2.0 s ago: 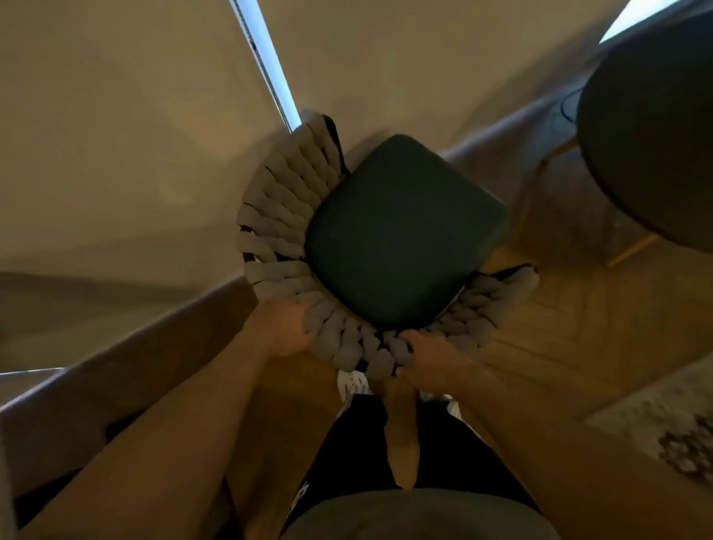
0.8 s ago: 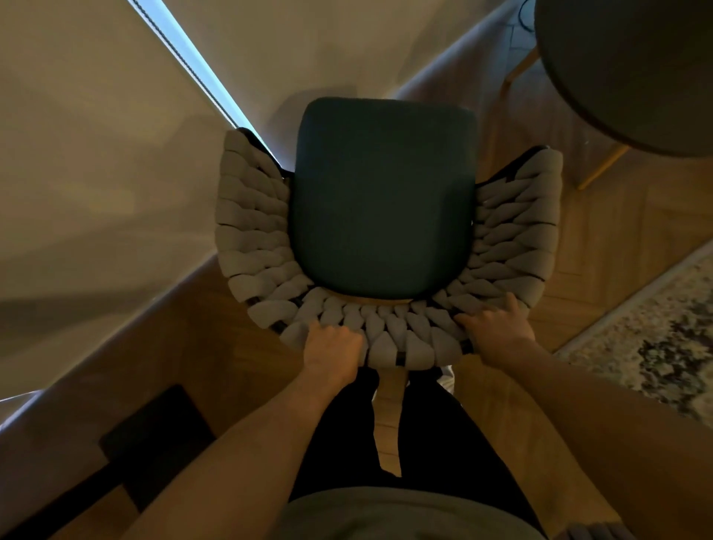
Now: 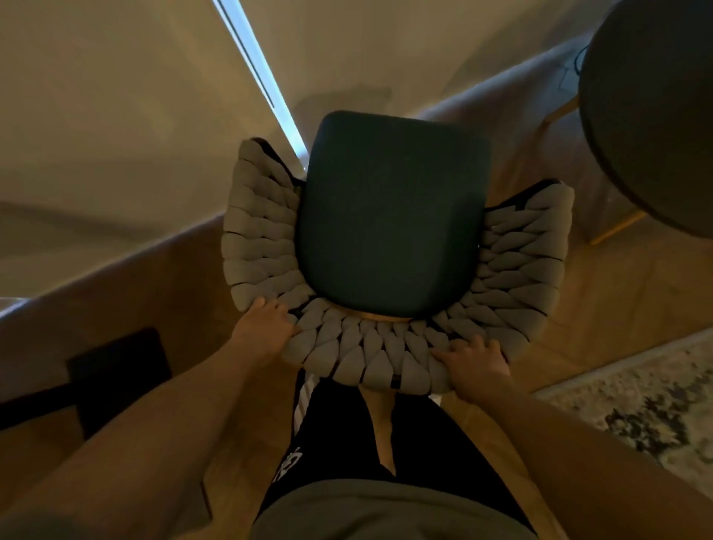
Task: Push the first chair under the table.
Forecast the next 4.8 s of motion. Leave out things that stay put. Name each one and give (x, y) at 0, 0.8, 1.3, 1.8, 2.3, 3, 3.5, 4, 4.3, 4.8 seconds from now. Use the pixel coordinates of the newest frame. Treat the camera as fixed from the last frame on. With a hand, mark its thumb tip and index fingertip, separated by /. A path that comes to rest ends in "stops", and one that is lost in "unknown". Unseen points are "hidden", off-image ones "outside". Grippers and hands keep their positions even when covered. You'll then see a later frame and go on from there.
green-seat chair with woven grey back: (390, 234) (359, 269) (313, 271) (288, 279) (281, 271) (286, 250) (272, 258) (191, 290) (161, 302) (143, 297)
left hand: (282, 334)/(297, 321) (333, 416)/(336, 405) (338, 420)/(336, 401) (381, 376)/(375, 365) (400, 320)/(382, 312) (419, 273)/(400, 311) (383, 263)/(387, 280) (268, 296)/(279, 310) (219, 317)/(234, 332) (201, 312)/(216, 326)
right hand: (454, 378)/(433, 345) (495, 363)/(462, 345) (451, 300)/(423, 296) (419, 224)/(398, 235) (381, 167)/(361, 190) (367, 116)/(328, 127) (334, 143)/(328, 136) (227, 177)/(228, 172) (183, 195)/(187, 192) (159, 189)/(157, 186)

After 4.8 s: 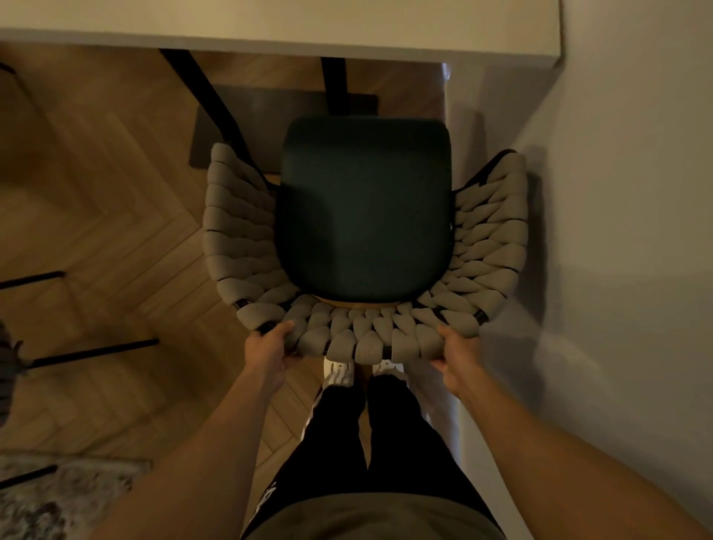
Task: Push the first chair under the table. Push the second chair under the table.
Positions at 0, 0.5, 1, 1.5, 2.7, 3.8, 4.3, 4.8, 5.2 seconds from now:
green-seat chair with woven grey back: (7, 373) (7, 373) (7, 373) (7, 373) outside outside outside (7, 323) (47, 298)
left hand: (292, 323)/(281, 319) (291, 359)/(285, 357) (235, 426)/(238, 422) (77, 482)/(83, 480) outside outside outside outside outside
right hand: (436, 325)/(441, 322) (417, 364)/(418, 372) (312, 387)/(317, 390) (124, 410)/(137, 408) outside outside outside outside outside

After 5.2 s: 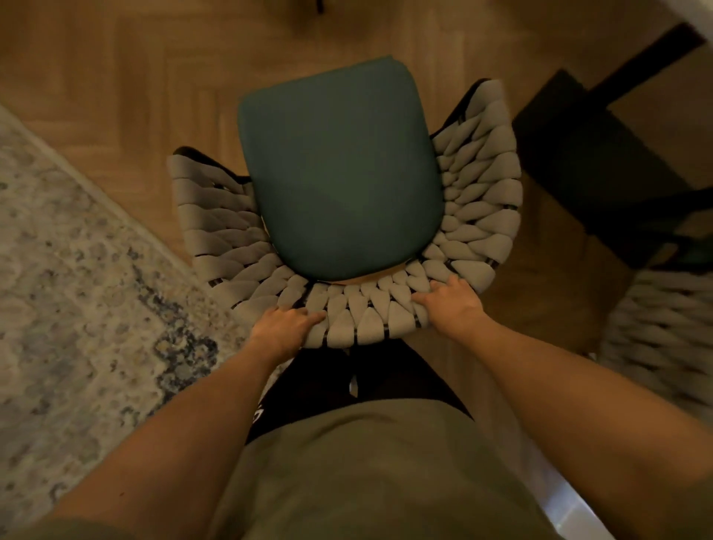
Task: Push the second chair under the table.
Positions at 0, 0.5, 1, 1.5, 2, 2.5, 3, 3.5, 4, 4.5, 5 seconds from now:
green-seat chair with woven grey back: (348, 195) (406, 233) (436, 275) (436, 271) (464, 250) (503, 209) (519, 188) (515, 191) (536, 192) stops
left hand: (296, 337)/(324, 308) (291, 321)/(328, 317) (301, 324)/(337, 320) (305, 312)/(300, 296) (344, 279)/(337, 265) (408, 223)/(399, 212) (441, 193)/(430, 187) (442, 197)/(436, 190) (426, 230)/(420, 228) (353, 209)/(354, 212) (239, 81)/(241, 92)
right hand: (434, 310)/(417, 297) (410, 389)/(407, 362) (386, 443)/(402, 399) (437, 433)/(434, 429) (476, 406)/(471, 408) (536, 346)/(534, 354) (568, 318)/(562, 325) (570, 323)/(563, 329) (520, 322)/(510, 324) (425, 251)/(428, 250) (342, 81)/(348, 88)

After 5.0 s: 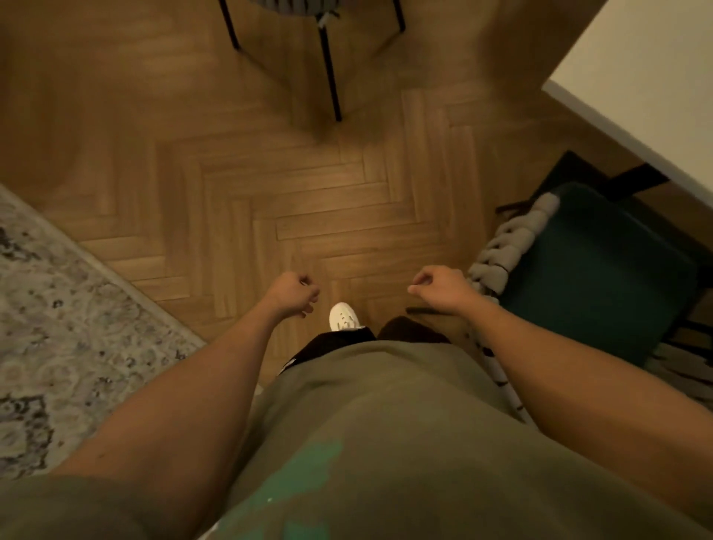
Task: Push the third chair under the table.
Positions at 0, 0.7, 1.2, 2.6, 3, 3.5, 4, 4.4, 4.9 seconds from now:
grey-seat chair with woven grey back: (299, 6) (299, 6) (299, 6) outside outside outside outside outside outside
left hand: (316, 287)/(316, 290) (298, 102)/(299, 106) outside outside outside outside outside outside outside
right hand: (408, 288)/(412, 286) (394, 95)/(398, 99) outside outside outside outside outside outside outside

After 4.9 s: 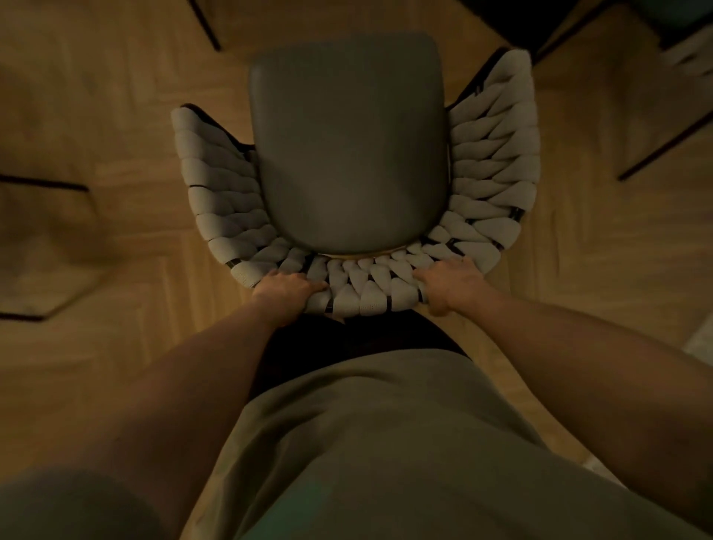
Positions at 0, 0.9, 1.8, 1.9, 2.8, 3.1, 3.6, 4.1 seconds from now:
grey-seat chair with woven grey back: (354, 167) (384, 176) (391, 166) (398, 156) (471, 49) (483, 31) (482, 38) (477, 38)
left hand: (303, 302)/(329, 280) (248, 223)/(287, 230) (253, 206)/(249, 195) (258, 196)/(253, 186) (353, 65)/(345, 64) (370, 44)/(360, 44) (370, 46)/(362, 48) (367, 42)/(357, 44)
right hand: (429, 299)/(417, 275) (341, 318)/(350, 300) (396, 298)/(404, 307) (401, 288)/(409, 297) (498, 164)/(499, 179) (517, 141)/(515, 157) (519, 138)/(519, 151) (517, 136)/(521, 152)

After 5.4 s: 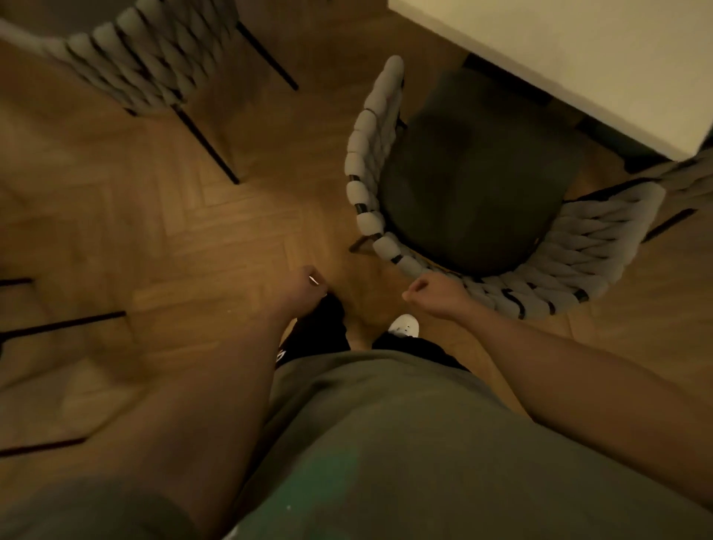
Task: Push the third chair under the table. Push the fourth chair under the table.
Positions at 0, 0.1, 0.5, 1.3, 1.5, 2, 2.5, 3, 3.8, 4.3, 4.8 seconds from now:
grey-seat chair with woven grey back: (123, 39) (123, 39) (123, 39) (123, 39) (123, 39) (139, 4) (148, 19) (153, 22) outside outside outside
left hand: (322, 285)/(321, 286) (301, 278)/(301, 279) (213, 236)/(212, 239) (152, 101)/(153, 106) (141, 69)/(142, 75) (122, 8)/(115, 14) (149, 38)/(149, 35) (137, 37)/(152, 25) outside outside outside
right hand: (403, 292)/(407, 294) (383, 284)/(389, 283) (277, 218)/(287, 217) (216, 60)/(225, 63) (202, 30)/(211, 34) outside outside outside outside outside outside

